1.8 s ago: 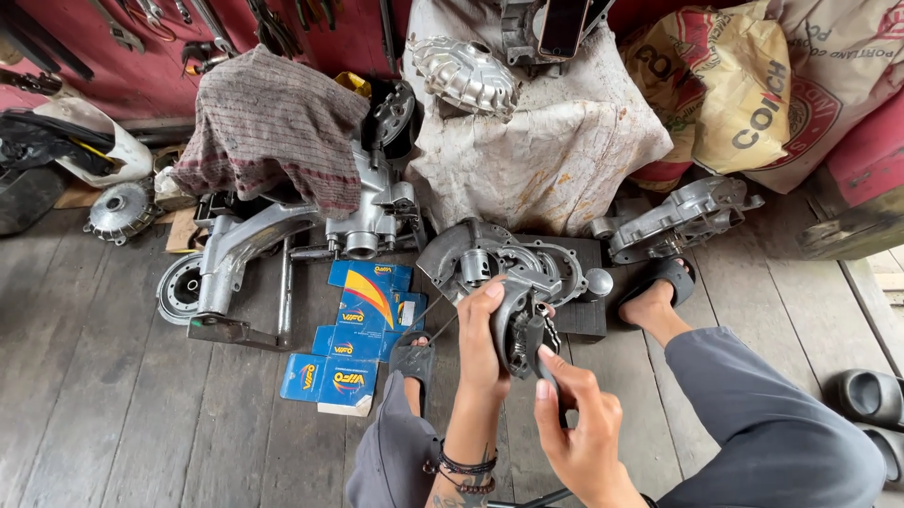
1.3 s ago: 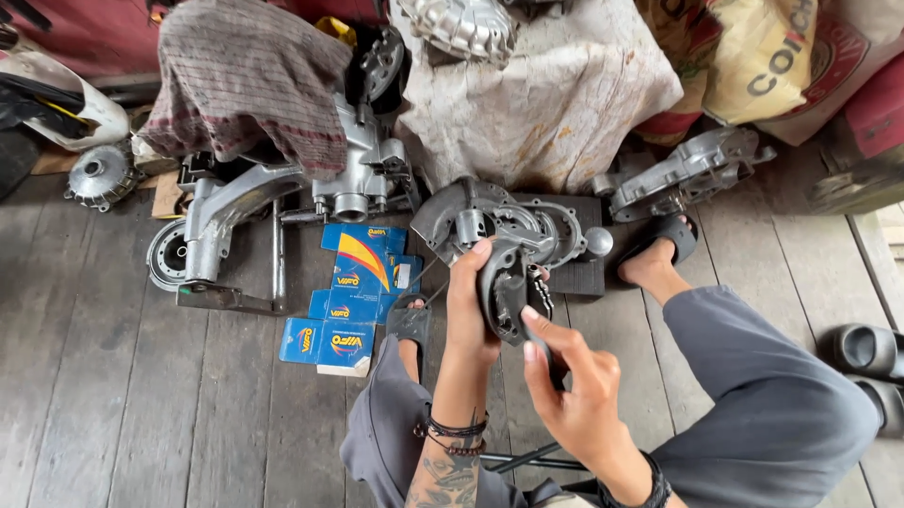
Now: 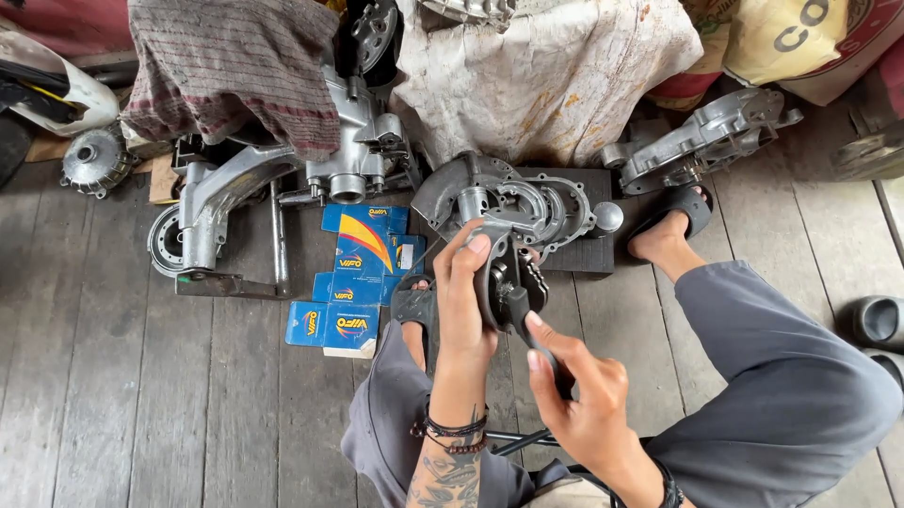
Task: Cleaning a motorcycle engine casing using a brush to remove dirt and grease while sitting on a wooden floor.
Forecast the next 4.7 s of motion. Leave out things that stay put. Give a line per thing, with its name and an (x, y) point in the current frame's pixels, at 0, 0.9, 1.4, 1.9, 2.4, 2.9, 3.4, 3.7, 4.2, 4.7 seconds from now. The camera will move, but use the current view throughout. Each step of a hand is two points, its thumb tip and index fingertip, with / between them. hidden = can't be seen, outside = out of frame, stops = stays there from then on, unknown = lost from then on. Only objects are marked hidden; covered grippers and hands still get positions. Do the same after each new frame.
small grey metal engine casing: (501, 279) (521, 280) (521, 281) (524, 279) (530, 277) stops
black long-handled wire brush: (544, 350) (573, 316) (569, 338) (558, 355) (581, 318) (574, 331) (573, 334) (583, 325) (571, 349) (588, 317)
left hand: (479, 249)/(499, 221) (498, 263)/(508, 235) (501, 268)/(503, 239) (503, 262)/(511, 228) (502, 264)/(507, 234) (502, 266)/(510, 236) (503, 271)/(514, 237) (511, 271)/(523, 241) (506, 269)/(507, 237) (517, 272)/(528, 243)
right hand: (539, 355)/(535, 325) (568, 324)/(571, 292) (560, 343)/(560, 317) (548, 355)/(547, 326) (577, 319)/(581, 290) (569, 334)/(570, 305) (571, 343)/(572, 320) (580, 335)/(583, 307) (568, 353)/(568, 330) (588, 324)/(596, 299)

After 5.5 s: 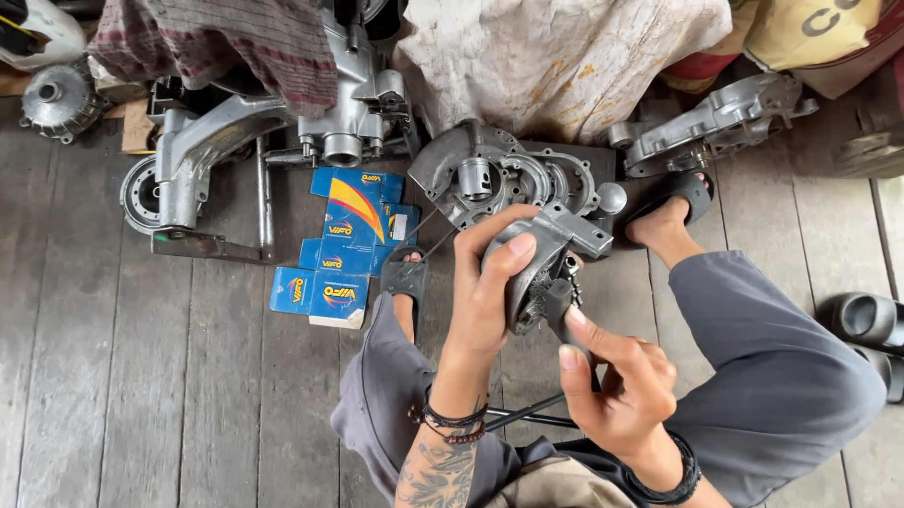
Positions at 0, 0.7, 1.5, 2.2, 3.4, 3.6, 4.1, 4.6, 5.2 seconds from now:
small grey metal engine casing: (540, 260) (529, 260) (528, 253) (515, 252) (525, 242) (528, 252) (533, 257) (539, 264) (510, 263)
black long-handled wire brush: (575, 341) (563, 346) (552, 355) (551, 353) (576, 339) (577, 344) (570, 364) (566, 366) (591, 372)
left hand: (521, 249)/(529, 213) (501, 243)/(506, 210) (507, 231)/(530, 206) (487, 231)/(494, 202) (512, 244)/(527, 204) (525, 264)/(532, 212) (518, 272)/(538, 218) (538, 273)/(551, 223) (473, 232)/(522, 213)
right hand: (572, 348)/(578, 326) (557, 352)/(561, 329) (550, 359)/(553, 334) (549, 358)/(545, 332) (567, 350)/(560, 313) (574, 354)/(564, 327) (572, 378)/(560, 346) (570, 378)/(559, 350) (591, 379)/(594, 355)

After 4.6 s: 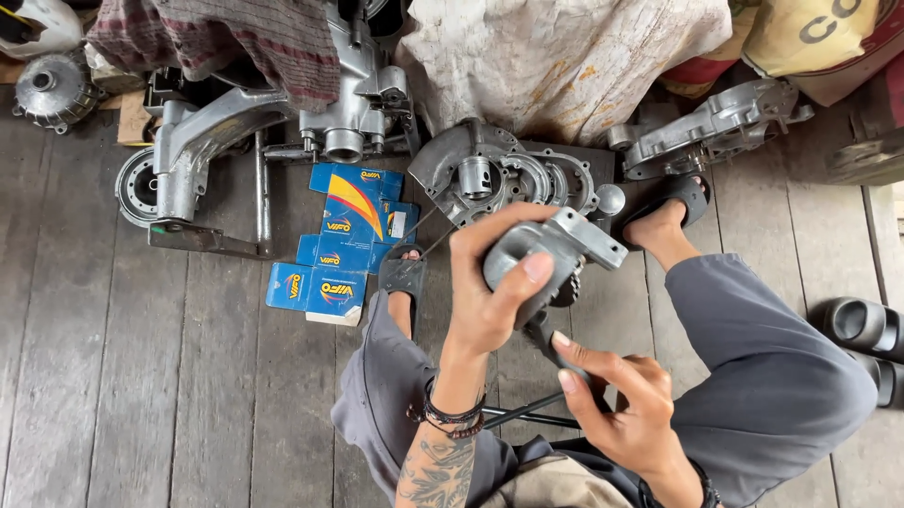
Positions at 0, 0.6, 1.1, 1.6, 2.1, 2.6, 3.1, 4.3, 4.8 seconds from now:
small grey metal engine casing: (545, 260) (516, 258) (515, 252) (515, 247) (515, 241) (522, 246) (517, 259) (551, 279) (544, 273)
black long-handled wire brush: (566, 363) (590, 369) (563, 338) (568, 344) (560, 334) (564, 329) (576, 349) (678, 399) (655, 397)
left hand: (544, 269)/(557, 219) (480, 226)/(529, 209) (479, 220)/(522, 205) (478, 224)/(487, 188) (485, 224)/(489, 193) (494, 222)/(500, 195) (484, 227)/(507, 189) (535, 274)/(577, 240) (519, 256)/(564, 229)
right hand: (569, 375)/(559, 347) (590, 376)/(593, 353) (559, 351)/(560, 325) (562, 346)/(563, 321) (555, 338)/(558, 309) (556, 332)/(558, 304) (575, 372)/(562, 325) (650, 386)/(612, 349) (645, 394)/(608, 367)

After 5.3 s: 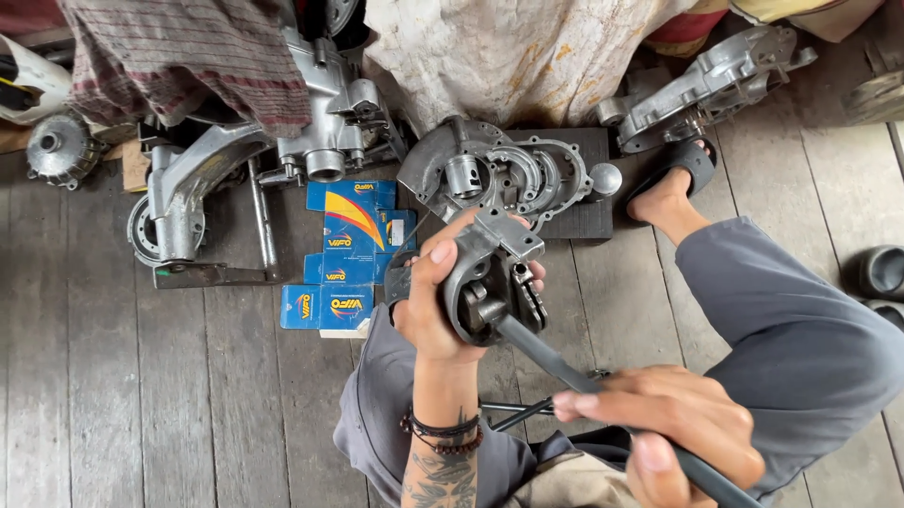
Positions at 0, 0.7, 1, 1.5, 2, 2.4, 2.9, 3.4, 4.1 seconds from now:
small grey metal engine casing: (490, 279) (486, 267) (492, 269) (516, 248) (504, 246) (508, 243) (479, 255) (493, 255) (495, 265)
black long-handled wire brush: (614, 406) (629, 394) (687, 408) (556, 317) (565, 342) (575, 340) (564, 366) (558, 377) (671, 384)
left hand: (442, 250)/(505, 216) (433, 232)/(494, 208) (447, 243)/(520, 205) (494, 248)/(501, 202) (503, 268)/(533, 191) (529, 277)/(539, 189) (444, 256)/(472, 181) (439, 258)/(485, 175) (441, 229)/(512, 196)
right hand: (641, 438)/(590, 403) (636, 276)/(583, 256) (712, 422)/(641, 375) (519, 339)/(524, 253) (512, 322)/(520, 266) (521, 330)/(531, 276) (504, 309)/(517, 314) (508, 313)/(516, 324) (702, 395)/(667, 419)

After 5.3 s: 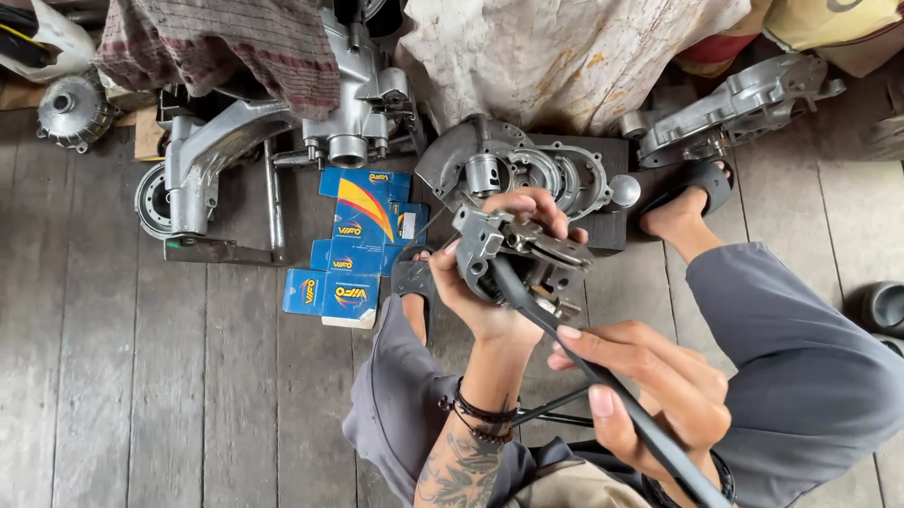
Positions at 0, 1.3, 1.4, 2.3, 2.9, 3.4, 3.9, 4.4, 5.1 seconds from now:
small grey metal engine casing: (518, 258) (526, 286) (519, 284) (521, 289) (507, 262) (527, 245) (527, 242) (582, 253) (610, 235)
black long-handled wire brush: (607, 381) (622, 407) (614, 401) (641, 407) (718, 379) (761, 368) (762, 366) (698, 324) (807, 196)
left hand: (452, 245)/(530, 209) (449, 252)/(496, 262) (444, 249)/(485, 260) (452, 268)/(498, 264) (448, 235)/(487, 226) (466, 218)/(521, 189) (465, 201)/(516, 193) (536, 237)/(635, 207) (563, 219)/(629, 222)
right hand: (591, 385)/(576, 342) (591, 348)/(571, 347) (590, 362)/(574, 364) (584, 371)/(597, 375) (689, 367)/(678, 341) (759, 377)/(751, 347) (759, 364)/(740, 343) (665, 322)/(651, 306) (785, 176)/(738, 147)

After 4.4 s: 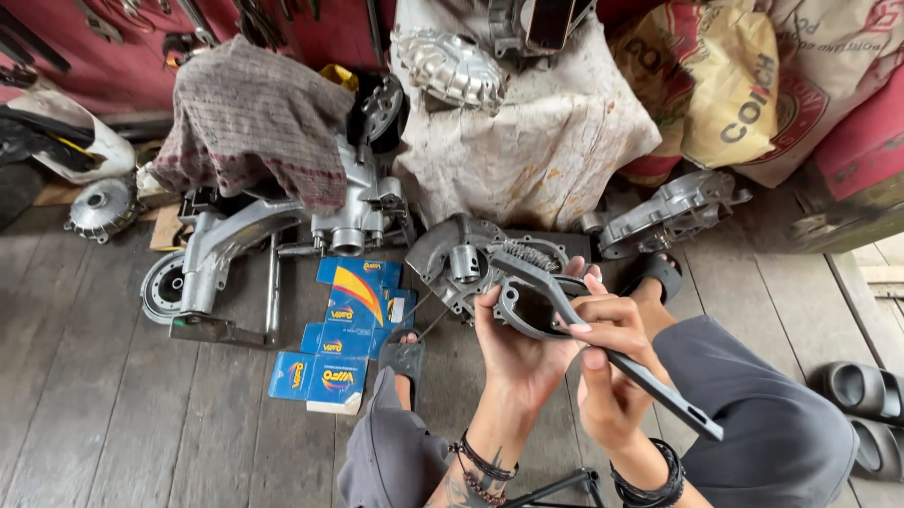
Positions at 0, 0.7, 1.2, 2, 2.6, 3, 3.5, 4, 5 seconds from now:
small grey metal engine casing: (534, 299) (561, 287) (552, 265) (547, 218) (541, 238) (514, 219) (512, 231) (535, 230) (543, 233)
black long-handled wire brush: (610, 350) (676, 250) (837, 215) (648, 257) (654, 212) (640, 199) (645, 245) (643, 235) (651, 237)
left hand: (495, 285)/(575, 262) (521, 272)/(577, 276) (504, 252)/(549, 238) (528, 210)/(543, 224) (527, 231)/(535, 239) (502, 224)/(510, 216) (464, 222)/(507, 209) (493, 209)/(540, 212) (506, 204)/(549, 207)
right hand: (586, 348)/(575, 336) (656, 235)/(625, 215) (853, 198)/(792, 165) (589, 236)/(592, 231) (605, 212)/(605, 215) (609, 192)/(606, 201) (659, 251)/(652, 232) (586, 228)/(624, 209) (625, 231)/(654, 222)

